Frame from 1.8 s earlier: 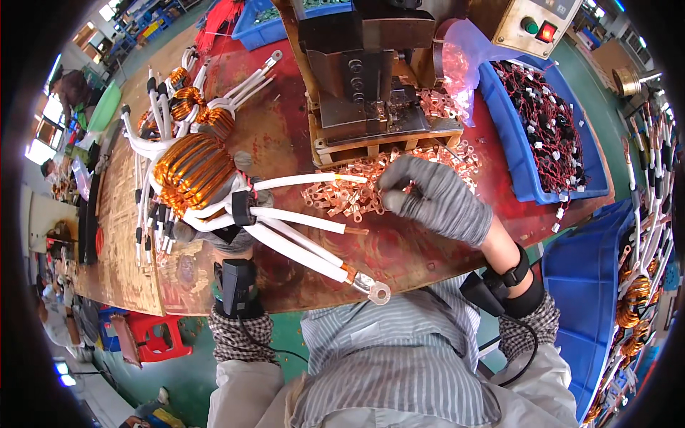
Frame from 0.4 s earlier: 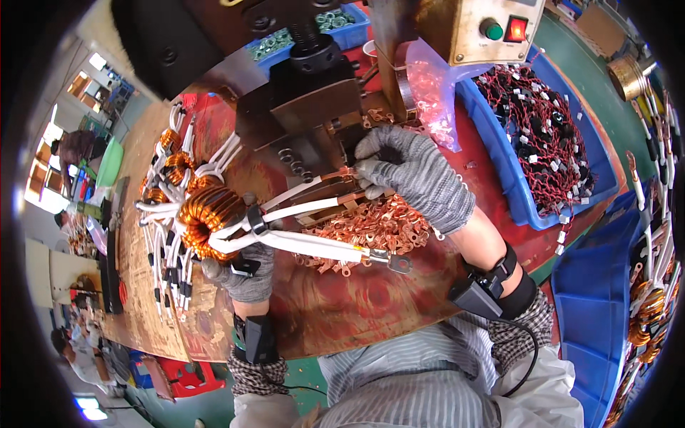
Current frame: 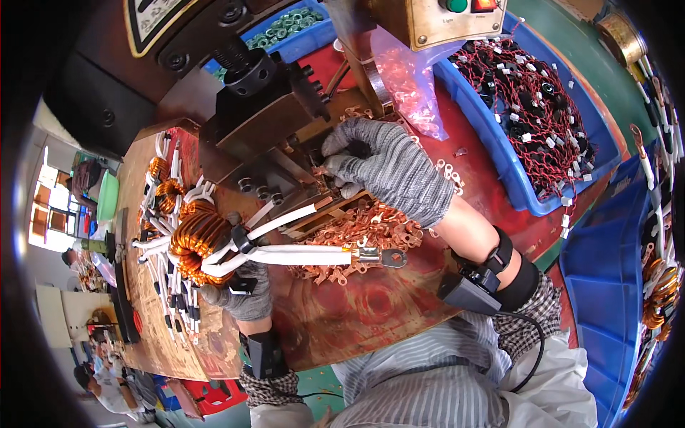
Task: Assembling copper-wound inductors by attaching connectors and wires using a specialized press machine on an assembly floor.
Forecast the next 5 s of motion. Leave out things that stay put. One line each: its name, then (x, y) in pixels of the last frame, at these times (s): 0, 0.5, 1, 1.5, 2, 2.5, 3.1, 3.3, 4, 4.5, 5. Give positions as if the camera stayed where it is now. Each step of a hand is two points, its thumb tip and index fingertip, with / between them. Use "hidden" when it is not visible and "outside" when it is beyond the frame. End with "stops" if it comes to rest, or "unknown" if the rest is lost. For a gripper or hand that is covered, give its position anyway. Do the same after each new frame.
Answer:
large copper-wound toroidal inductor with white leads: (201, 247) (202, 250) (203, 250) (199, 268) (197, 274) (201, 272) (216, 256) (197, 257) (203, 253) (203, 249) (207, 243)
copper ring terminal: (320, 170) (317, 169) (325, 167) (334, 222) (334, 237) hidden hidden hidden hidden hidden hidden
copper ring terminal: hidden hidden hidden hidden hidden hidden hidden hidden hidden (338, 238) (331, 190)
left hand: (195, 290)/(210, 233) (197, 295)/(209, 237) (202, 294)/(212, 233) (201, 318)/(210, 258) (220, 320)/(214, 246) (196, 326)/(210, 239) (195, 312)/(244, 255) (191, 311)/(217, 267) (195, 304)/(212, 241) (194, 298)/(212, 241) (196, 289)/(216, 232)
right hand: (330, 165)/(327, 156) (330, 169)/(332, 158) (393, 116)/(397, 105) (350, 303)/(325, 276) (349, 235)/(343, 237) (334, 295)/(331, 251) (341, 256)/(348, 272) (364, 233)/(370, 249) (358, 253)/(360, 238) (352, 238)/(338, 225) (341, 181)/(342, 170)

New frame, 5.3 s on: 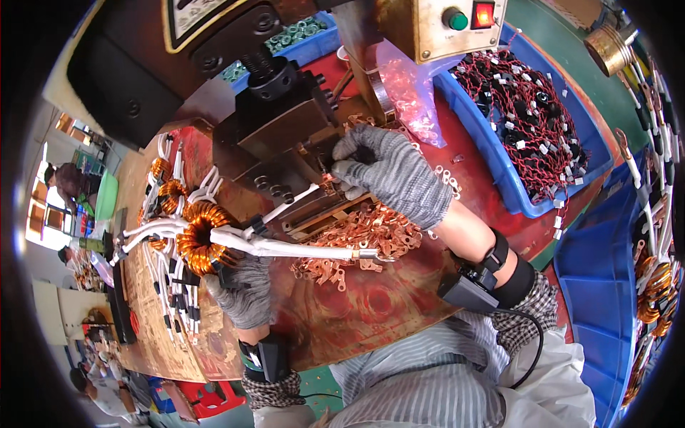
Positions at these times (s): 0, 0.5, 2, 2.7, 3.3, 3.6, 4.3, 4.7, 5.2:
large copper-wound toroidal inductor with white leads: (207, 238) (204, 237) (214, 283) hidden hidden hidden hidden hidden hidden
copper-wound toroidal inductor with white leads: (196, 218) (196, 218) (196, 218) (196, 218) (196, 218) (196, 218) (196, 218) (218, 243) (229, 354)
left hand: (202, 283)/(213, 225) (197, 279)/(207, 228) (233, 337)/(225, 263) (278, 334)/(259, 278) (306, 247)/(295, 193) (314, 227)/(300, 177) (201, 254)/(186, 246) (234, 277)/(224, 284) (251, 394)/(242, 387)
right hand: (334, 169)/(337, 160) (335, 170)/(336, 160) (281, 398)/(239, 327) unknown

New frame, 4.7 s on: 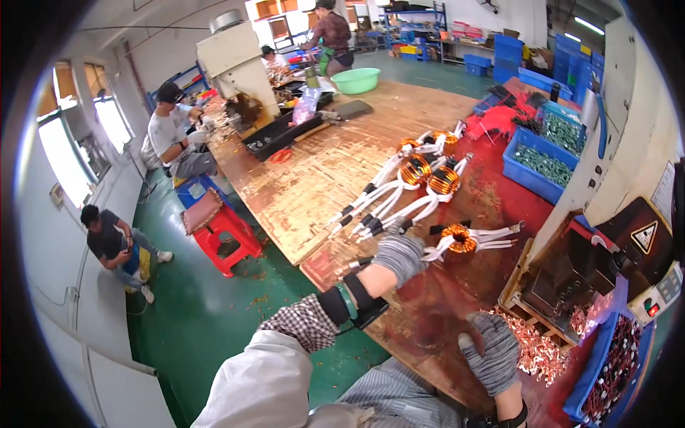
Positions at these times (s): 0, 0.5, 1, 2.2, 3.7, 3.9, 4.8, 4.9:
copper-wound toroidal inductor with white leads: (458, 239) (424, 308) (426, 363) (464, 254) (457, 242) (486, 265) (476, 263) (475, 265)
black ring with twisted red-black wire and white plug: hidden hidden hidden hidden hidden (545, 393) (530, 354) (528, 353)
left hand: (430, 261)/(414, 253) (368, 331)/(379, 322) (326, 387)/(318, 356) (427, 256)/(453, 253) (434, 241)/(451, 244) (427, 263)/(478, 269) (418, 264)/(472, 266) (420, 268)/(472, 268)
right hand: (464, 339)/(472, 321) (458, 299)/(469, 266) (445, 376)/(464, 364) (601, 352)/(596, 357) (595, 382)/(595, 374) (556, 393)/(560, 386) (531, 368)/(538, 358) (527, 367)/(537, 357)

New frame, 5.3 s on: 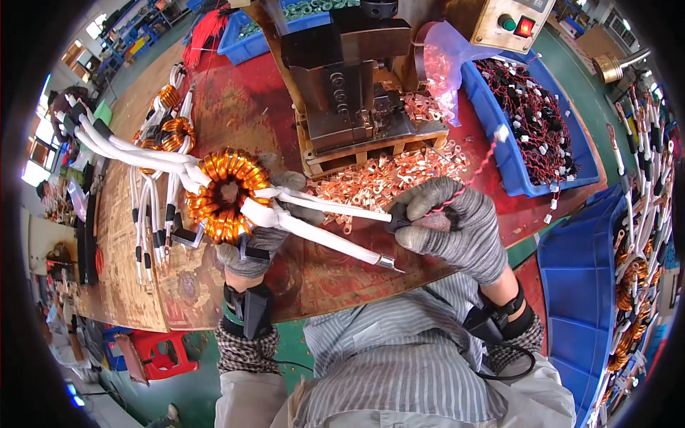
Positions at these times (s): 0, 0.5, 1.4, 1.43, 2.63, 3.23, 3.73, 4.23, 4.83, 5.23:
copper-wound toroidal inductor with white leads: (228, 195) (221, 186) (229, 207) (229, 207) (196, 203) stops
black ring with twisted red-black wire and white plug: (398, 218) (342, 204) (312, 237) (312, 236) hidden hidden hidden hidden hidden hidden
left hand: (220, 214)/(274, 189) (196, 251)/(224, 177) (192, 227)/(225, 169) (193, 226)/(226, 169) (240, 280)/(245, 260) (504, 301)/(503, 283) (514, 343)/(516, 330) (507, 327)/(512, 308) (480, 311)/(489, 288) (373, 317)/(378, 288)
right hand: (411, 237)/(413, 217) (349, 211)/(354, 184) (339, 232)/(334, 200) (345, 221)/(339, 194) (447, 55)/(423, 61) outside outside outside outside (464, 148)/(465, 146)

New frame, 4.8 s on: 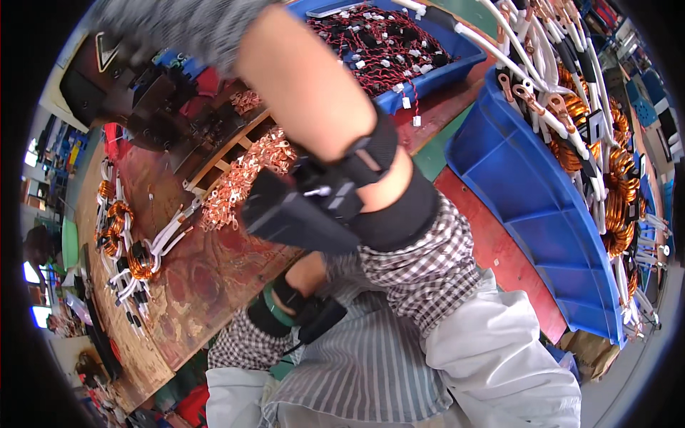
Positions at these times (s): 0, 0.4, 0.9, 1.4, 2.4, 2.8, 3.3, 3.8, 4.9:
copper-wound toroidal inductor with white leads: (141, 260) (141, 260) (141, 260) (143, 264) (142, 278) (145, 313) (149, 284) (156, 258) (137, 232)
black ring with twisted red-black wire and white plug: hidden hidden hidden hidden (155, 251) (169, 288) (180, 260) (176, 223) (173, 210)
left hand: (390, 255)/(395, 226) (259, 294)/(269, 269) (141, 299)/(154, 289) (127, 260)/(156, 270) (130, 287)/(143, 269) (147, 352)/(145, 306) (154, 326)/(162, 251) (155, 296)/(167, 227) (123, 273)/(132, 224)
right hand: (141, 18)/(153, 18) (248, 120)/(256, 116) (238, 163)/(240, 156) (222, 190)/(223, 181) (224, 186)/(224, 176) (218, 186)/(212, 172) (244, 239)/(240, 222) (234, 271)/(225, 253) (268, 164)/(267, 153)

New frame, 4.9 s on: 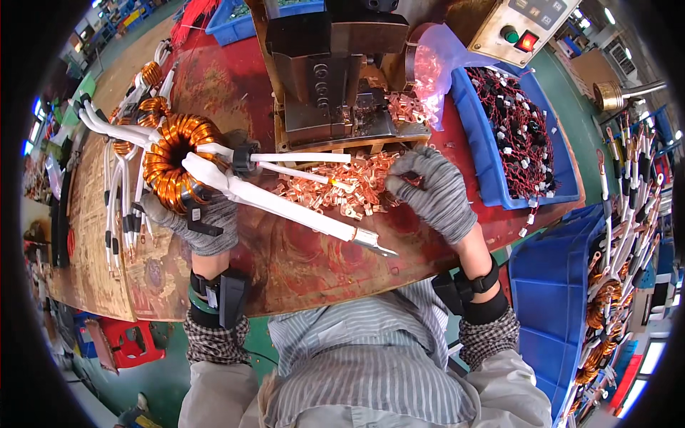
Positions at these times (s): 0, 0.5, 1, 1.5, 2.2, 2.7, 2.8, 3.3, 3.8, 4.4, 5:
copper-wound toroidal inductor with white leads: (185, 162) (195, 167) (195, 164) (189, 159) (181, 158) (181, 156) (180, 157) (179, 157) (172, 173) (164, 187) (169, 184)
black ring with twisted red-black wire and white plug: (245, 158) (254, 165) (249, 161) (246, 145) (236, 143) (236, 141) (236, 142) (234, 141) (223, 173) (201, 220) (208, 210)
copper ring terminal: hidden hidden (364, 150) (348, 125) (342, 109) (343, 108) (326, 115) (329, 116) (345, 192) (288, 307) (301, 286)
left hand: (139, 204)/(176, 141) (147, 206)/(185, 144) (148, 204)/(187, 143) (154, 199)/(175, 132) (151, 191)/(173, 134) (155, 189)/(170, 134) (154, 189)/(169, 135) (148, 191)/(173, 135) (124, 213)/(175, 123) (126, 241)/(192, 134) (127, 233)/(191, 129)
right hand: (392, 185)/(394, 172) (407, 169)/(396, 163) (381, 152)/(376, 144) (371, 128)/(361, 116) (354, 109)/(351, 99) (358, 106)/(356, 99) (362, 102)/(362, 95) (421, 79)/(418, 79) (354, 186)/(343, 192) (374, 214)/(375, 205) (352, 225)/(347, 211)

